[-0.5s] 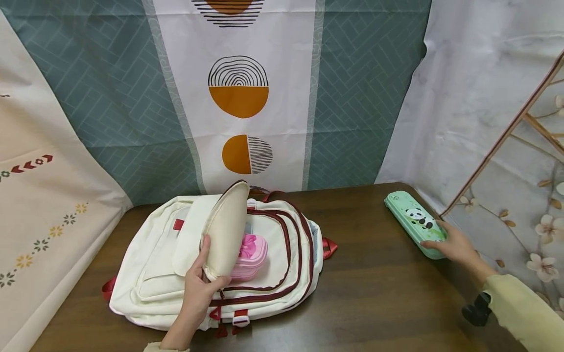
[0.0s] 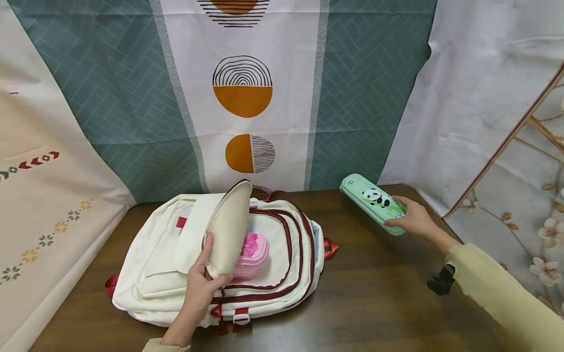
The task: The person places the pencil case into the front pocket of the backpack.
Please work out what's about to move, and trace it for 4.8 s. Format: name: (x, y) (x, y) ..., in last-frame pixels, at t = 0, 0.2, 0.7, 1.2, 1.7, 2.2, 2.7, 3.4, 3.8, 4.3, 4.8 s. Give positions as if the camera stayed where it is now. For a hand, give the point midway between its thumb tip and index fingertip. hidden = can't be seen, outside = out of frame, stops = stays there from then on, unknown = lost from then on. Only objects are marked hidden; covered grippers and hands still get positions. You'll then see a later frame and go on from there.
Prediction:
green panda pencil case: (375, 203) (338, 201) (276, 224) (266, 223) (265, 225) (268, 224) (264, 223) (259, 220) (258, 219) (264, 219) (263, 218)
right hand: (385, 211) (353, 208) (290, 223) (269, 223) (267, 224) (281, 223) (272, 220) (256, 220) (254, 221) (264, 220) (263, 220)

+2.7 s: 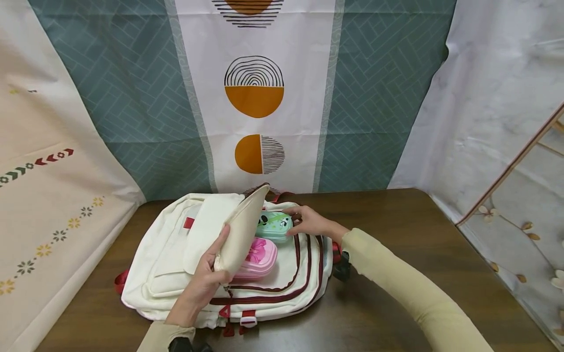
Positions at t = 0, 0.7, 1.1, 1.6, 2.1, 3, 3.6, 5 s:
white backpack with red trim: (225, 258) (223, 256) (222, 258) (228, 254) (229, 254) (231, 251) stops
left hand: (228, 251) (230, 253) (229, 256) (231, 252) (232, 251) (234, 244) (250, 248) (284, 264)
right hand: (281, 222) (264, 222) (262, 223) (272, 223) (271, 223) (299, 211) (325, 216) (334, 228)

